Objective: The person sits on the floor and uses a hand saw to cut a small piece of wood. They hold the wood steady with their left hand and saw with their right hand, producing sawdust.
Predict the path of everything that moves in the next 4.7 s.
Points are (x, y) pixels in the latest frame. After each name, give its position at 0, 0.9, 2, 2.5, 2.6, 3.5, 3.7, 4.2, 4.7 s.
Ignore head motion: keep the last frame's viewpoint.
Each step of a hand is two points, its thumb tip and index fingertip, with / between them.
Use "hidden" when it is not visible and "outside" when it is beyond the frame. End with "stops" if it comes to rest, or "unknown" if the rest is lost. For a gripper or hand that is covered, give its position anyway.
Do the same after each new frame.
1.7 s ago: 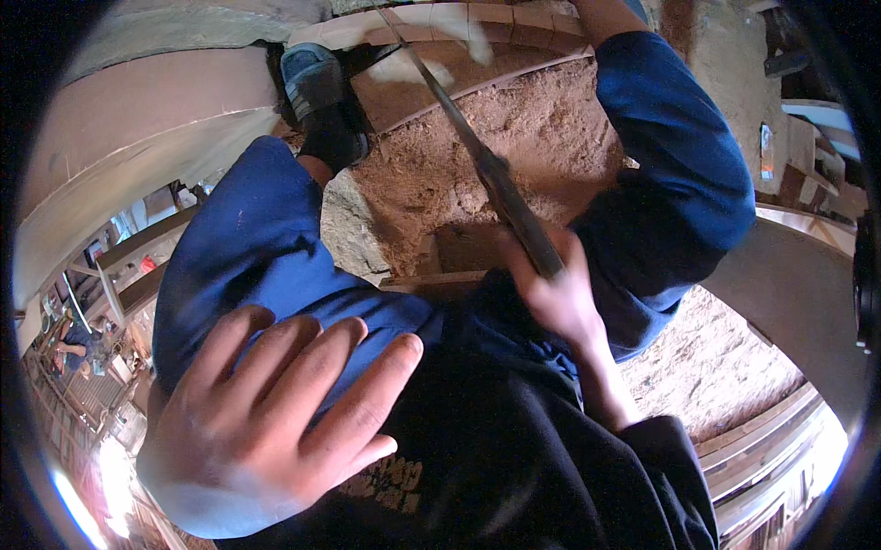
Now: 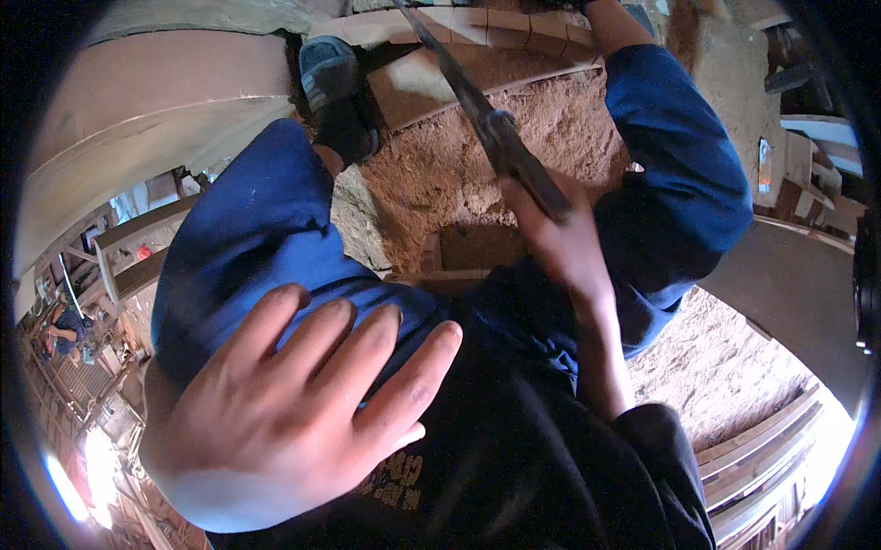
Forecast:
hand saw: (485, 121) (486, 107) (465, 127) (464, 126) (462, 126) (464, 126) (464, 127) (465, 126) (467, 118)
left hand: (382, 446)/(423, 340) (389, 433)/(446, 331) (350, 135)/(351, 86) (365, 144)/(358, 121) (361, 149)/(355, 123) (358, 141)/(353, 116) (357, 141)/(352, 115) (358, 139)/(352, 116) (358, 129)/(351, 112)
right hand: (507, 208)/(509, 212) (524, 189)/(526, 193) (487, 208)/(494, 214) (485, 213)/(489, 214) (483, 214)/(487, 214) (481, 213)/(490, 218) (483, 213)/(490, 217) (485, 216)/(490, 217) (506, 197)/(510, 208)

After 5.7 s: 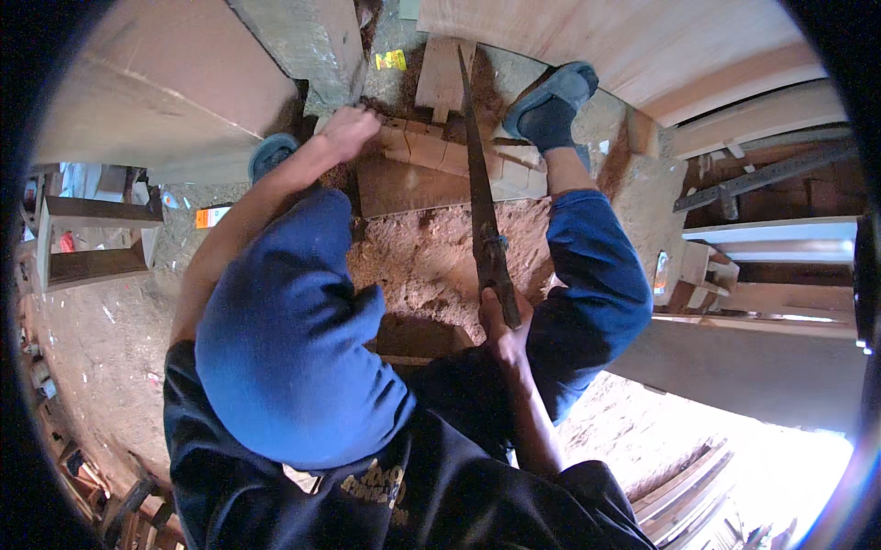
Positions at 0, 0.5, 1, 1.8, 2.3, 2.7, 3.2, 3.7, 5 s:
hand saw: (483, 213) (468, 221) (440, 225) (442, 239) (446, 227) (444, 228) (448, 222) (446, 229) (469, 219)
notched wooden stick: (443, 153) (462, 163) (421, 172) (427, 178) (430, 176) (428, 175) (429, 175) (429, 177) (448, 131)
left hand: (355, 138)/(358, 133) (388, 178)/(392, 154) (396, 212)/(392, 178) (400, 219)/(402, 164) (401, 221)/(406, 165) (401, 222)/(406, 166) (400, 223)/(407, 168) (401, 221)/(406, 166) (391, 178)/(367, 171)
right hand: (483, 295)/(482, 296) (474, 298)/(471, 308) (446, 294)/(441, 305) (442, 311)/(442, 316) (451, 295)/(453, 305) (452, 296)/(455, 307) (457, 289)/(458, 291) (455, 292)/(456, 305) (451, 298)/(449, 306)

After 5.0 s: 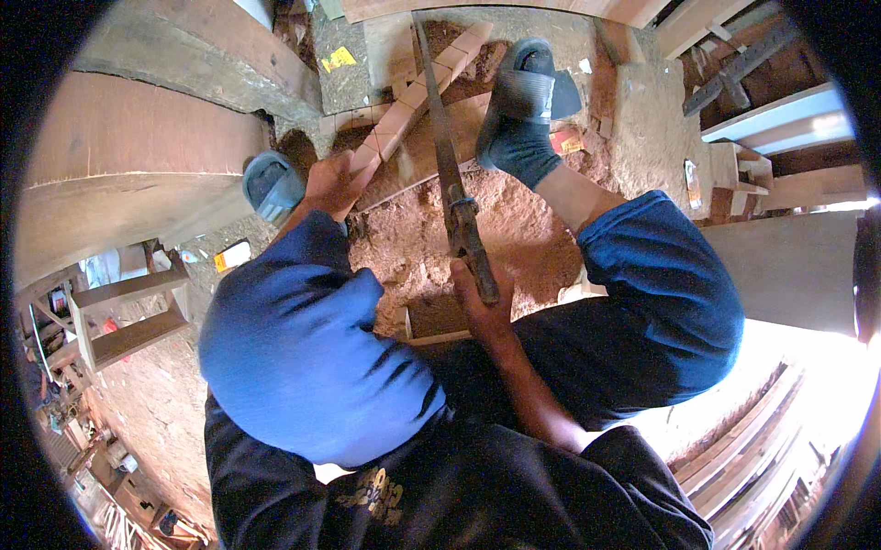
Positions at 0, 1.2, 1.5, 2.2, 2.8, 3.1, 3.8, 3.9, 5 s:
hand saw: (450, 179) (468, 188) (474, 192) (456, 172) (484, 157) (479, 160) (468, 165) (463, 166) (453, 167)
notched wooden stick: (413, 103) (429, 102) (478, 138) (478, 138) (443, 86) (439, 74) (434, 80) (435, 78) (424, 78)
left hand: (375, 166)/(352, 168) (379, 145)/(373, 135) (200, 209)/(214, 189) outside (415, 152)/(385, 140) (419, 130)/(397, 127) (421, 125)/(397, 123) (424, 123)/(401, 121) (410, 129)/(388, 123)
right hand: (454, 265)/(457, 273) (462, 259)/(467, 269) (461, 257)/(469, 271) (473, 237)/(476, 252) (468, 245)/(463, 252) (465, 247)/(464, 257) (459, 250)/(462, 263) (460, 252)/(463, 265) (461, 255)/(469, 255)

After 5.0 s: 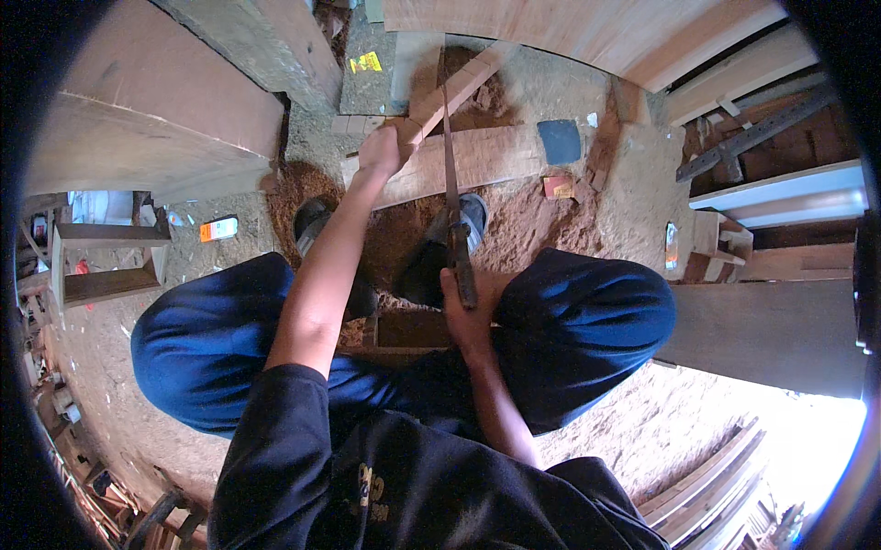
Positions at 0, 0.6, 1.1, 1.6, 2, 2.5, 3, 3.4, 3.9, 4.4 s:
hand saw: (452, 190) (439, 220) (434, 221) (438, 211) (440, 213) (440, 213) (443, 210) (446, 210) (449, 207) (435, 201)
notched wooden stick: (443, 100) (437, 102) (443, 112) (439, 104) (442, 108) (442, 106) (449, 103) (455, 100) (465, 95) (444, 94)
left hand: (417, 145)/(398, 135) (392, 157)/(381, 136) (381, 174)/(367, 155) (393, 158)/(372, 153) (398, 157)/(374, 151) (397, 153)/(379, 139) (405, 158)/(377, 148) (404, 150)/(378, 140) (413, 144)/(386, 134) (400, 140)/(376, 130)
right hand: (442, 274)/(449, 275) (431, 294)/(436, 303) (432, 304)/(437, 314) (443, 305)/(447, 314) (446, 306)/(449, 315) (451, 313)/(449, 316) (452, 315)/(453, 320) (440, 311)/(444, 318) (440, 304)/(446, 309) (433, 310)/(437, 318)

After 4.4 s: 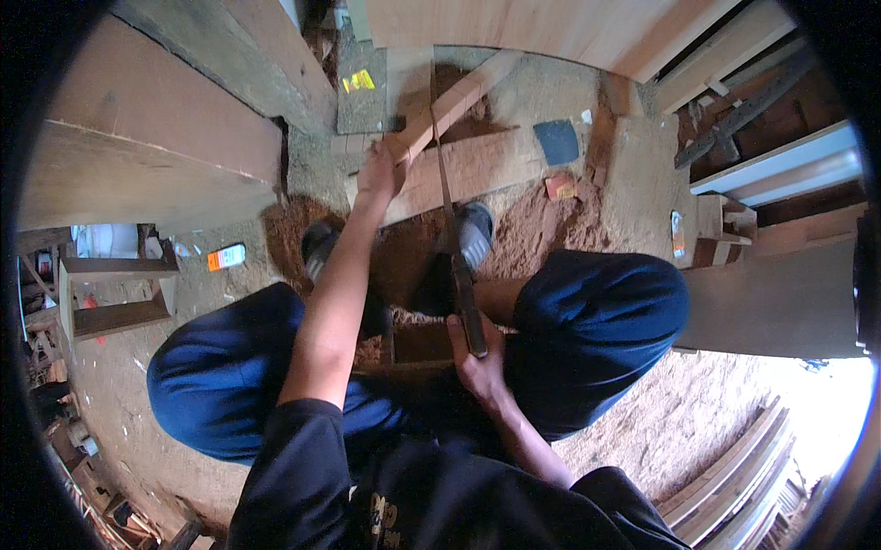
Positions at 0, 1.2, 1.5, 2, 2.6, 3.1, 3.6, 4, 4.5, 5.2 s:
hand saw: (449, 213) (463, 229) (463, 225) (463, 235) (464, 240) (463, 223) (467, 232) (477, 234) (462, 241) (492, 232)
left hand: (408, 156)/(383, 147) (415, 166)/(388, 148) (415, 164)/(388, 150) (415, 167)/(384, 153) (419, 167)/(383, 152) (418, 167)/(388, 151) (419, 165)/(386, 150) (425, 165)/(392, 149) (421, 159)/(388, 142) (428, 163)/(394, 149)
right hand: (455, 321)/(459, 329) (464, 317)/(468, 330) (459, 316)/(461, 327) (461, 318)/(463, 329) (461, 320)/(466, 330) (465, 315)/(467, 324) (472, 323)/(475, 328) (483, 323)/(484, 334) (469, 331)/(474, 333) (519, 306)/(519, 319)

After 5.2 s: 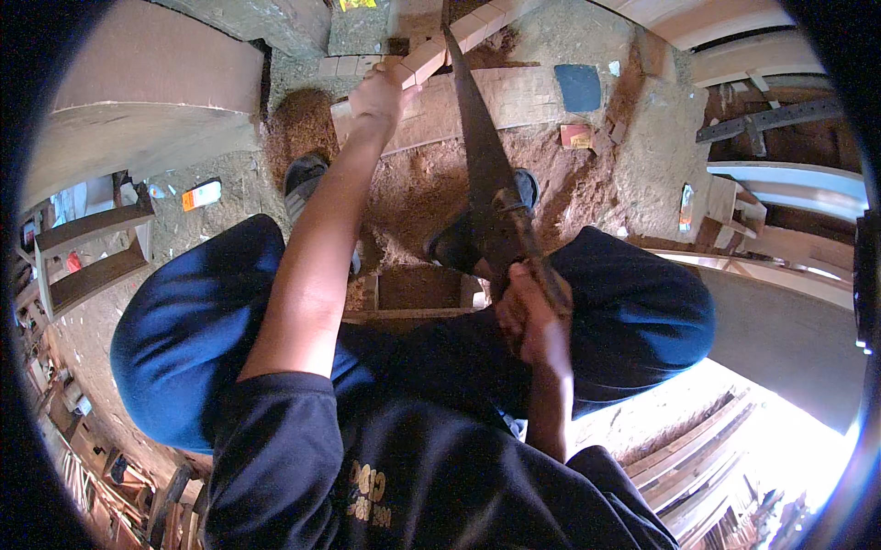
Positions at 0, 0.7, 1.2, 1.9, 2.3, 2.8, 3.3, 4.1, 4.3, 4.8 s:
hand saw: (491, 179) (506, 172) (501, 167) (457, 184) (479, 182) (464, 170) (469, 177) (476, 179) (472, 150) (470, 175)
notched wooden stick: (452, 43) (458, 40) (460, 38) (456, 37) (460, 41) (456, 40) (458, 40) (461, 39) (459, 35) (473, 35)
left hand: (419, 90)/(381, 74) (423, 91)/(380, 70) (423, 90)/(387, 71) (422, 88)/(385, 73) (416, 88)/(387, 74) (422, 87)/(392, 80) (419, 86)/(393, 79) (423, 89)/(394, 78) (420, 88)/(393, 72) (435, 79)/(412, 63)
right hand: (515, 268)/(513, 282) (592, 236)/(577, 263) (520, 265)/(517, 284) (455, 289)/(459, 290) (466, 286)/(470, 285) (453, 270)/(460, 261) (460, 275)/(466, 270) (471, 279)/(475, 280) (476, 252)/(477, 260) (462, 284)/(466, 290)

